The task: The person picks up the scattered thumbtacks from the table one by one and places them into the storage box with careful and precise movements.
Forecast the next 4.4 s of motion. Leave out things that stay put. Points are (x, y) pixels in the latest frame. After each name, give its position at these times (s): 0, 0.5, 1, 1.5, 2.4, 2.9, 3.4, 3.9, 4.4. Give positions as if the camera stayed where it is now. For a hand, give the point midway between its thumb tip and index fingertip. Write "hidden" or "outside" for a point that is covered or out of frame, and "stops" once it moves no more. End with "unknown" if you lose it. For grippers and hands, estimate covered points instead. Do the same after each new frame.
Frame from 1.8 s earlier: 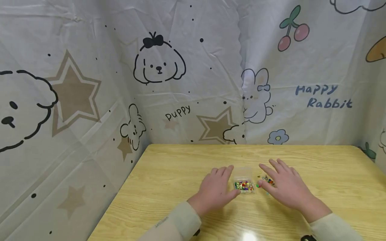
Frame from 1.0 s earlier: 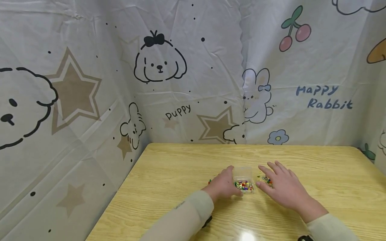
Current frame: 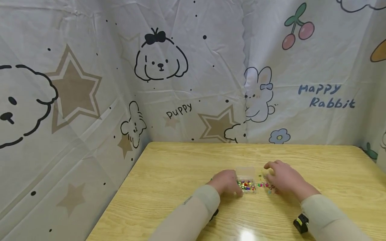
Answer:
small colored thumbtack: hidden hidden (262, 171) (265, 169) (251, 181) hidden hidden hidden hidden
right hand: (258, 169) (255, 168) (256, 168) (259, 168) (247, 180) (255, 180) (253, 182) (254, 181) (249, 181)

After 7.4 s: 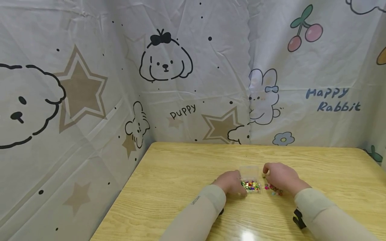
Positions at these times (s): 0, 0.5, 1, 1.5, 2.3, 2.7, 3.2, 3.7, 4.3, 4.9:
gold thumbtack: (264, 177) (264, 177) (260, 178) (257, 179) (254, 180) hidden hidden hidden hidden hidden
small colored thumbtack: hidden hidden hidden hidden hidden hidden (265, 182) (261, 179) (254, 182) hidden
right hand: (259, 174) (258, 176) (255, 178) (251, 178) (249, 179) (259, 177) (260, 180) (255, 178) (251, 183) (260, 172)

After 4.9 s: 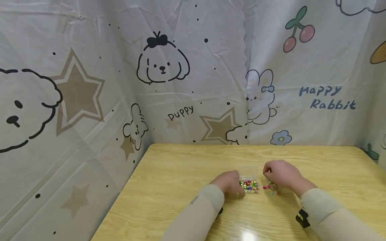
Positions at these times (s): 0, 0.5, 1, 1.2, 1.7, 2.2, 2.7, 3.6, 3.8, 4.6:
small colored thumbtack: hidden (267, 178) (267, 179) (265, 177) (254, 181) (252, 181) hidden hidden hidden hidden
small colored thumbtack: hidden hidden hidden hidden hidden hidden hidden (270, 178) (270, 179) (255, 181)
right hand: (258, 172) (262, 175) (262, 175) (260, 175) (250, 180) (249, 182) (257, 171) (265, 176) (264, 177) (250, 180)

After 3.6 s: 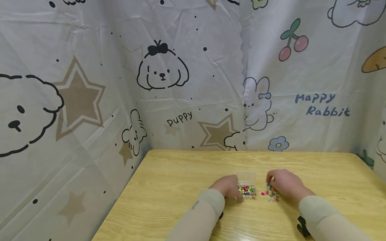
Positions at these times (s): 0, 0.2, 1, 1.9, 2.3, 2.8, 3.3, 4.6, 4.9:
small colored thumbtack: (268, 183) (268, 184) (254, 186) (254, 185) hidden hidden hidden hidden hidden
small colored thumbtack: hidden hidden hidden hidden hidden (273, 187) (271, 187) (251, 188) (250, 189)
right hand: (263, 181) (262, 182) (249, 185) (248, 183) (259, 180) (267, 184) (266, 185) (247, 188) (247, 189)

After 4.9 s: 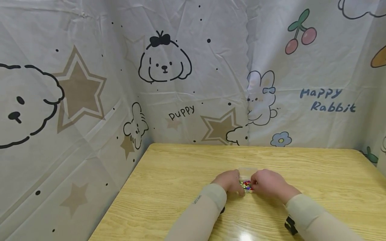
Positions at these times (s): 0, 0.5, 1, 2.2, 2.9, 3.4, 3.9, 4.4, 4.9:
small colored thumbtack: hidden hidden (270, 181) (258, 184) (253, 182) hidden hidden hidden hidden
small colored thumbtack: hidden hidden hidden hidden hidden (268, 180) (268, 180) (268, 180) (256, 181)
right hand: (248, 184) (259, 174) (265, 179) (254, 182) (247, 181) (258, 174) (262, 177) (260, 178) (250, 181)

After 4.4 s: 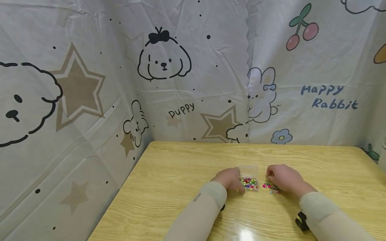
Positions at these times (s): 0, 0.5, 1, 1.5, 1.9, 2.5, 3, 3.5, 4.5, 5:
small colored thumbtack: (268, 177) (256, 179) (252, 182) hidden hidden hidden hidden hidden hidden hidden
small colored thumbtack: hidden hidden hidden hidden (266, 179) (264, 178) (255, 180) (252, 182) hidden hidden
right hand: (260, 176) (250, 179) (247, 181) (257, 172) (261, 177) (257, 177) (250, 179) (248, 179) (277, 182) (272, 179)

